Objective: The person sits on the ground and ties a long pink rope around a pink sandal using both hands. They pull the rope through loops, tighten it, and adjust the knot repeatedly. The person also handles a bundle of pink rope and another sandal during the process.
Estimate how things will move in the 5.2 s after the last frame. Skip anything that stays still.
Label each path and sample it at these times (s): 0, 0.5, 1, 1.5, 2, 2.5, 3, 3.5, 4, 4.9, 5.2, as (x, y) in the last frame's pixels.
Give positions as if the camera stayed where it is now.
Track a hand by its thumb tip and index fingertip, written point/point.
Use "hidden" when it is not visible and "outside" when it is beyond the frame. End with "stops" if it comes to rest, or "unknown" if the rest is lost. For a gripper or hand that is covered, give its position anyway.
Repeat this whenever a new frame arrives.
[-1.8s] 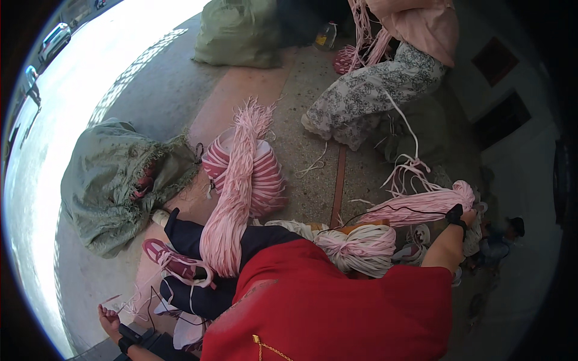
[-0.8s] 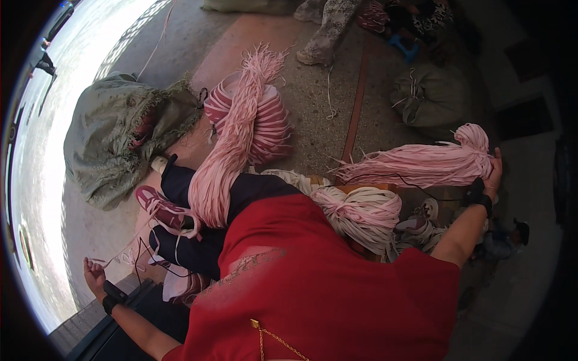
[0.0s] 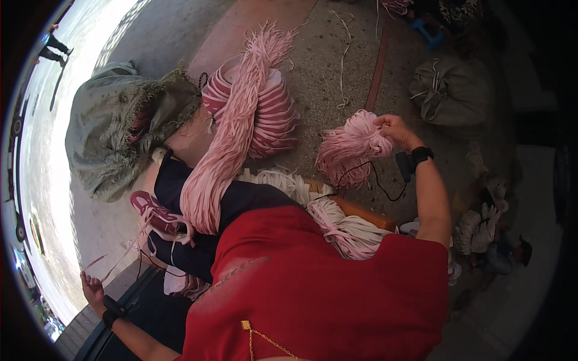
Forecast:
knotted bundle of pink laces: (352, 144) (332, 146) (321, 148) stops
pink and maroon shoe upper: (161, 218) (161, 218) (161, 218) (161, 218) (161, 218) (152, 221) (148, 223) (148, 223) (153, 224) (160, 219) (161, 218)
long pink shoelace: (134, 242) (133, 242) (134, 230) (145, 228) (134, 254) (133, 275) (135, 261) (145, 263) (139, 268) (136, 214) (179, 155)
left hand: (81, 274)/(84, 272) (77, 267)/(81, 263) (82, 240)/(84, 237) (98, 249)/(100, 246) (93, 275)/(98, 265) (108, 327)/(107, 321) (106, 328)/(102, 319) (113, 340)/(107, 332) (112, 313)/(113, 308) (145, 239)/(146, 236) (159, 221)/(152, 227)
right hand: (383, 133)/(375, 125) (335, 123)/(330, 114) (420, 182)/(418, 181) (354, 207)/(357, 200) (205, 166)/(206, 161) (185, 229)/(185, 228) (190, 210)/(184, 214) (180, 210)/(165, 199) (163, 208)/(157, 206) (109, 86)/(109, 106) outside

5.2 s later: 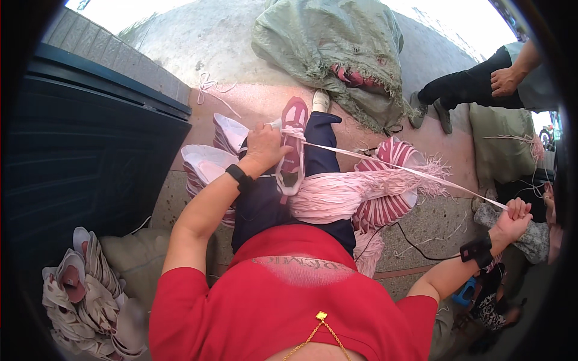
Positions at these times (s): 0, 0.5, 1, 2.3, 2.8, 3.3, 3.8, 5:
pink and maroon shoe upper: (292, 147) (294, 145) (287, 130) (295, 142) (293, 142) (290, 155) (293, 148) (293, 148)
long pink shoelace: (361, 156) (296, 132) (283, 131) (297, 136) (390, 157) (355, 153) (323, 150) (293, 136)
left hand: (289, 146)/(276, 136) (280, 142)/(275, 139) (273, 137)/(273, 136) (268, 125)/(271, 121) (296, 128)/(297, 129) (309, 140)/(310, 132) (254, 74)/(267, 85) (272, 147)/(272, 144)
right hand: (528, 201)/(523, 203) (289, 146)/(292, 144) (274, 141)/(277, 140) (317, 153)/(322, 166) unknown

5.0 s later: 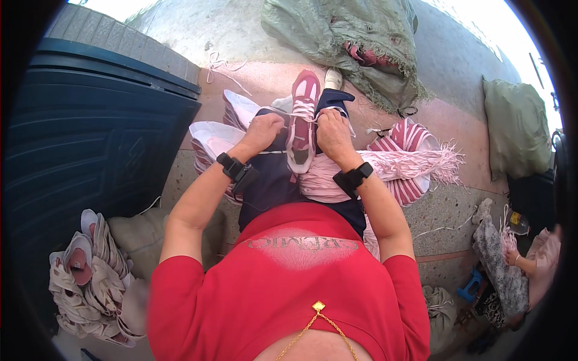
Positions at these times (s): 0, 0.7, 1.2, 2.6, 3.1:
long pink shoelace: (303, 111) (304, 109) (303, 110) (373, 122) (305, 110)
left hand: (281, 122)/(282, 120) (295, 116)/(287, 113) (293, 120)/(289, 115) (313, 108)/(310, 106) (291, 113)/(289, 108)

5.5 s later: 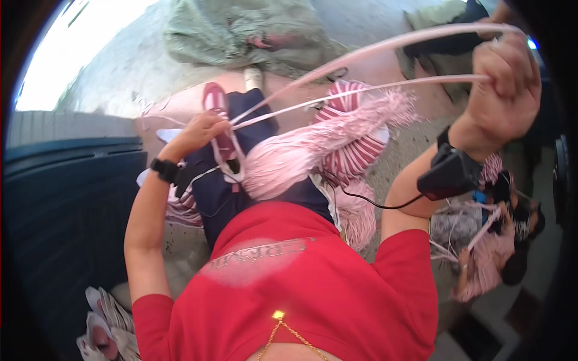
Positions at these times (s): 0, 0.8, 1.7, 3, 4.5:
long pink shoelace: (280, 104) (234, 128) (223, 124) (226, 120) (220, 122)
left hand: (227, 124)/(226, 129) (47, 137)/(50, 135) (214, 136)/(216, 138) (226, 128)/(221, 121) (235, 160)/(237, 150)

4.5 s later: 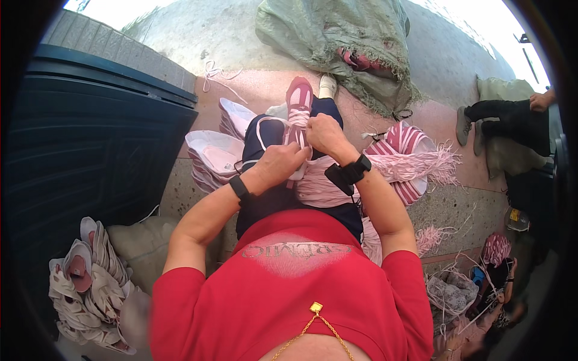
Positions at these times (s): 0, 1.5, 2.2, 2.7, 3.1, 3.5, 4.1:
left hand: (300, 160)/(306, 152) (290, 123)/(296, 107) (100, 133)/(105, 129) (273, 125)/(274, 118) (282, 125)/(281, 121) (286, 125)/(283, 122) (233, 97)/(235, 103)
right hand: (309, 129)/(312, 130) (302, 133)/(295, 127) (443, 181)/(440, 178) (325, 129)/(327, 127) (305, 130)/(302, 124) (305, 129)/(306, 120) (322, 133)/(316, 133)

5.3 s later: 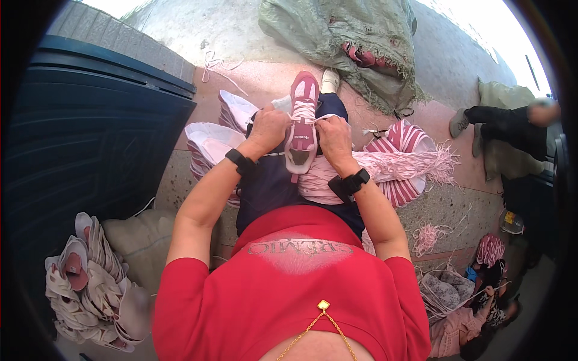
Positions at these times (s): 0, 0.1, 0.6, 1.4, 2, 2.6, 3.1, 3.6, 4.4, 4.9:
pink and maroon shoe upper: (303, 124) (302, 123) (303, 124) (305, 130) (302, 125) (303, 125) (301, 123) (299, 128) (306, 134) (310, 134)
long pink shoelace: (303, 114) (303, 113) (303, 116) (312, 107) (331, 123) (306, 115) (301, 113) (298, 114) (359, 105) (370, 97)
left hand: (290, 123)/(286, 122) (291, 122)/(285, 121) (284, 127)/(284, 124) (328, 98)/(325, 85) (292, 118)/(292, 115) (294, 120)/(289, 116) (265, 111)/(264, 110) (263, 106)/(261, 103) (318, 141)/(334, 123) (354, 142)/(360, 117)
right hand: (318, 126)/(319, 123) (317, 127)/(321, 123) (323, 133)/(323, 128) (314, 130)/(315, 124) (490, 109)/(482, 106) (298, 144)/(299, 143) (295, 133)/(297, 127) (343, 99)/(346, 111) (502, 75)/(497, 97) (514, 45)/(519, 85)

